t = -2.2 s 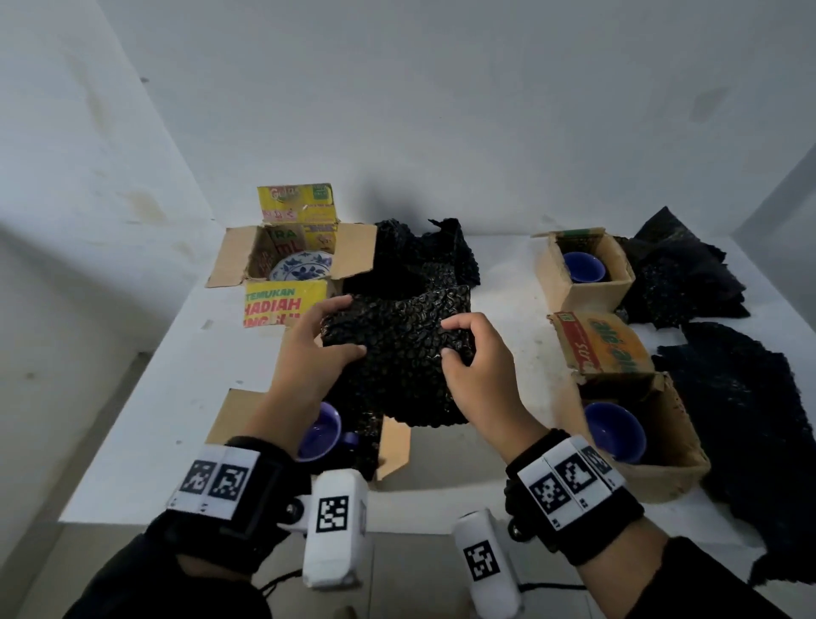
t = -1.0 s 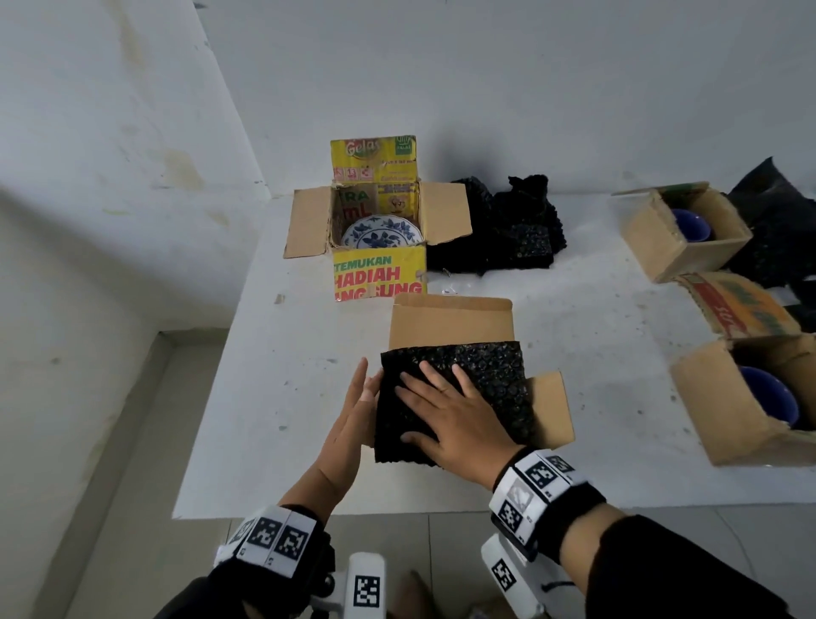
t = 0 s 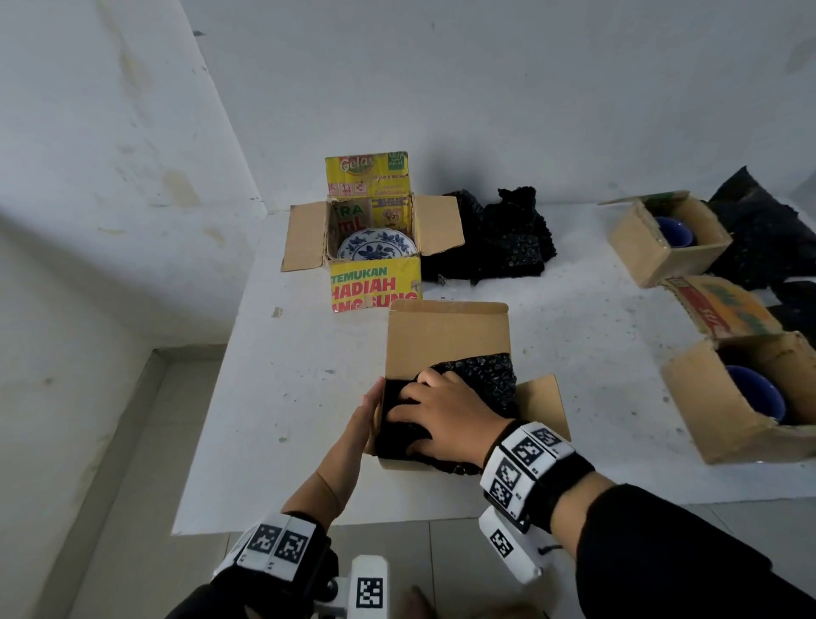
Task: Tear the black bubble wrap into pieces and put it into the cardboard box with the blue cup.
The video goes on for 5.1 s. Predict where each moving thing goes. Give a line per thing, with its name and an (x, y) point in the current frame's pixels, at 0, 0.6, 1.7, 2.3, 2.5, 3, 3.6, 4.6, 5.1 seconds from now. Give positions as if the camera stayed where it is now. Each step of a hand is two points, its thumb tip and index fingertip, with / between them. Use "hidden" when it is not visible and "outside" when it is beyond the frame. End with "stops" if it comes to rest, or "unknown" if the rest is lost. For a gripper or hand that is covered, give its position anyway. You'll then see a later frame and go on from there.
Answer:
black bubble wrap sheet: (453, 406) (448, 415) (447, 413) (445, 417) (446, 420) (447, 421) (450, 425) stops
left hand: (380, 389)/(392, 377) (376, 404)/(387, 381) (380, 405)/(391, 379) (388, 400)/(391, 377) (388, 404)/(389, 377) (385, 402)/(394, 378) (379, 403)/(394, 380) (382, 406)/(395, 382) (384, 394)/(407, 392)
right hand: (404, 446)/(385, 416) (451, 459)/(414, 416) (428, 454)/(442, 393) (416, 449)/(425, 377) (418, 450)/(429, 383) (410, 451)/(433, 385) (411, 439)/(437, 396) (502, 441)/(472, 400) (431, 426)/(421, 375)

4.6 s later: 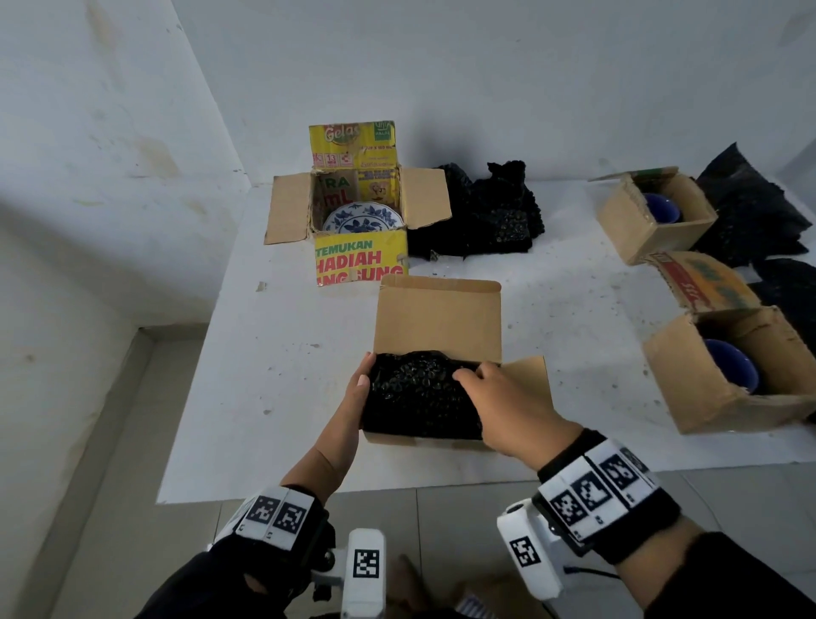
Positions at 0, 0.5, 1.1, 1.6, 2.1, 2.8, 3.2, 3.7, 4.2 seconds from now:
black bubble wrap sheet: (427, 396) (426, 397) (434, 393) (433, 395) (443, 395) (443, 395) hidden hidden hidden
plain brown cardboard box: (436, 378) (437, 378) (439, 377) (435, 379) (438, 381) (435, 378) (438, 401) stops
left hand: (366, 377)/(379, 355) (367, 365)/(390, 364) (350, 368)/(367, 352) (355, 385)/(330, 359) (379, 419)/(389, 409) (383, 420)/(396, 403) (378, 425)/(380, 403) (379, 427)/(379, 388) (386, 429)/(375, 379)
right hand: (484, 412)/(456, 372) (414, 396)/(404, 347) (386, 411)/(385, 395) (418, 414)/(417, 377) (518, 375)/(520, 349) (476, 395)/(512, 298) (505, 422)/(476, 377) (467, 430)/(457, 387) (467, 427)/(441, 405)

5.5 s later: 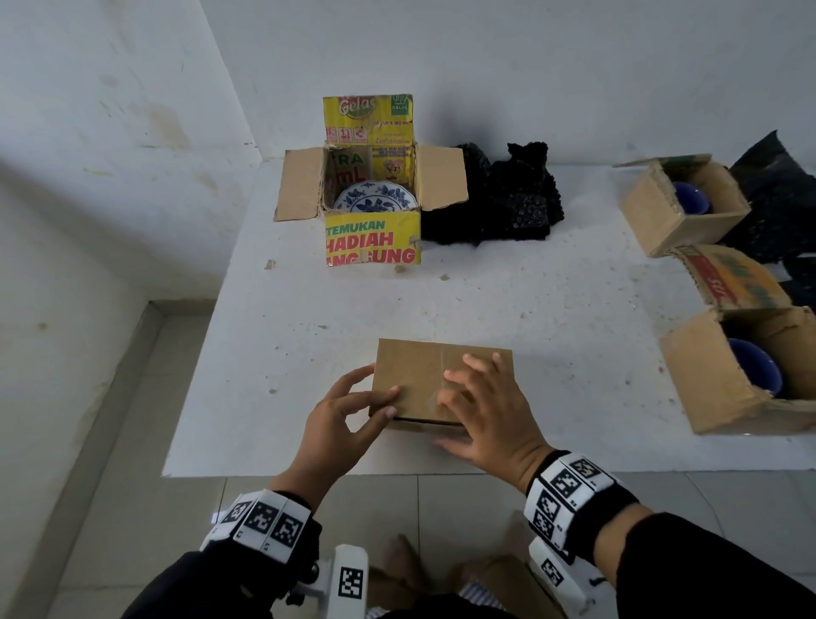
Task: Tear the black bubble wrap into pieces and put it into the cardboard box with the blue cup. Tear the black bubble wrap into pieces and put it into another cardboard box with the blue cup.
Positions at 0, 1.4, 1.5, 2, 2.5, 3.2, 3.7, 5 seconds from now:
plain brown cardboard box: (442, 384) (383, 383) stops
smooth black bubble wrap piece: hidden outside outside outside outside outside (775, 322) (712, 357)
left hand: (395, 412)/(398, 394) (698, 337)/(695, 288) (786, 334)/(780, 287) outside outside outside (752, 333)/(767, 310) (793, 346)/(729, 312)
right hand: (433, 441)/(445, 397) (743, 331)/(719, 310) outside/(797, 309) outside outside outside (788, 317)/(792, 320) (729, 347)/(704, 339)

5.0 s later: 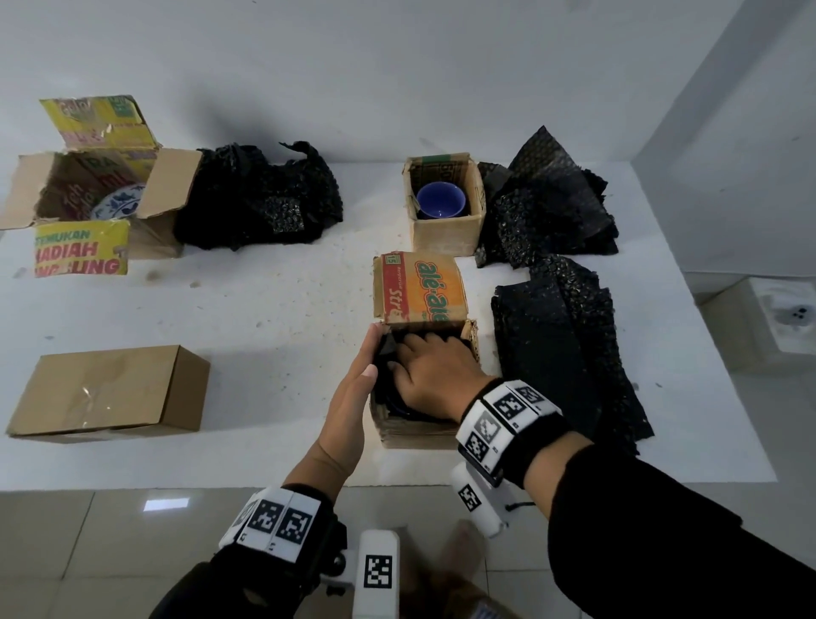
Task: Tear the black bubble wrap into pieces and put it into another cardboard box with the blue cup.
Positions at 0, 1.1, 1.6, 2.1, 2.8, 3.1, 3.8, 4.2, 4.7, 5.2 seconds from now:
smooth black bubble wrap piece: (398, 370) (395, 366) (407, 355) (415, 345) (422, 345) (422, 345) hidden hidden hidden hidden
black bubble wrap piece: (542, 351) (542, 351) (542, 351) (542, 351) (545, 357) (561, 345) (534, 312) (437, 365) (434, 407) (442, 401)
right hand: (391, 362)/(397, 351) (381, 357)/(386, 353) (386, 380)/(386, 357) (420, 377)/(404, 355) (560, 398)/(588, 384) (587, 383)/(603, 377) (591, 308)/(596, 300) (469, 357)/(458, 343) (467, 375)/(476, 380) (448, 377)/(439, 385)

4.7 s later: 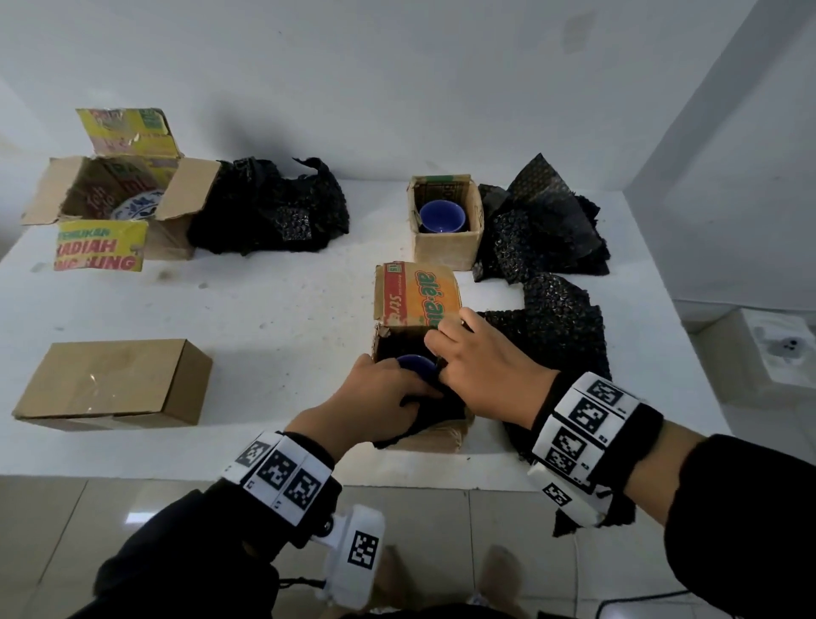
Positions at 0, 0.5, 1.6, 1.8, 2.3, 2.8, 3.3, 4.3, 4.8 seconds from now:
long black bubble wrap piece: (565, 345) (565, 345) (565, 345) (565, 345) (565, 345) (565, 345) (565, 345) (609, 373) (648, 349)
left hand: (414, 391)/(450, 386) (400, 388)/(387, 326) (387, 382)/(384, 332) (384, 376)/(383, 331) (380, 374)/(382, 334) (379, 372)/(381, 334) (385, 371)/(384, 332) (565, 401)/(583, 366) (590, 363)/(602, 333)
right hand: (460, 378)/(469, 384) (441, 378)/(432, 386) (419, 400)/(405, 333) (426, 386)/(407, 348) (426, 397)/(404, 345) (416, 394)/(408, 340) (404, 388)/(408, 335) (579, 451)/(578, 419) (644, 342)/(613, 333)

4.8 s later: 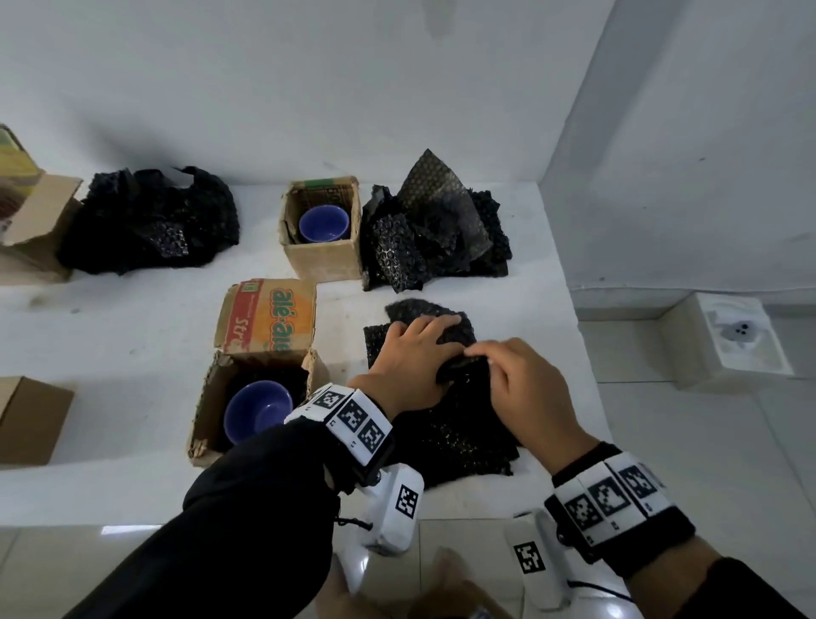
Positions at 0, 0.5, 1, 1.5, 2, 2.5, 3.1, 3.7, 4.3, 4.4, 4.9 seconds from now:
long black bubble wrap piece: (456, 376) (325, 275) (201, 365) (196, 378) (185, 395) (140, 426) (140, 423) (174, 422) (177, 428) (176, 427) (194, 414)
left hand: (452, 379)/(470, 346) (327, 287)/(323, 235) (205, 370)/(219, 357) (208, 368)/(235, 354) (219, 386)/(229, 348) (166, 352)/(222, 356) (164, 353)/(220, 353) (156, 353)/(202, 348) (167, 360)/(205, 349) (168, 360)/(203, 350) (178, 366)/(217, 346)
right hand: (491, 359)/(465, 349) (434, 267)/(404, 254) (282, 319)/(264, 328) (264, 409)/(264, 354) (252, 396)/(259, 382) (208, 417)/(236, 401) (217, 406)/(217, 383) (206, 438)/(232, 437) (216, 427)/(221, 413) (212, 425)/(223, 404) (213, 433)/(233, 408)

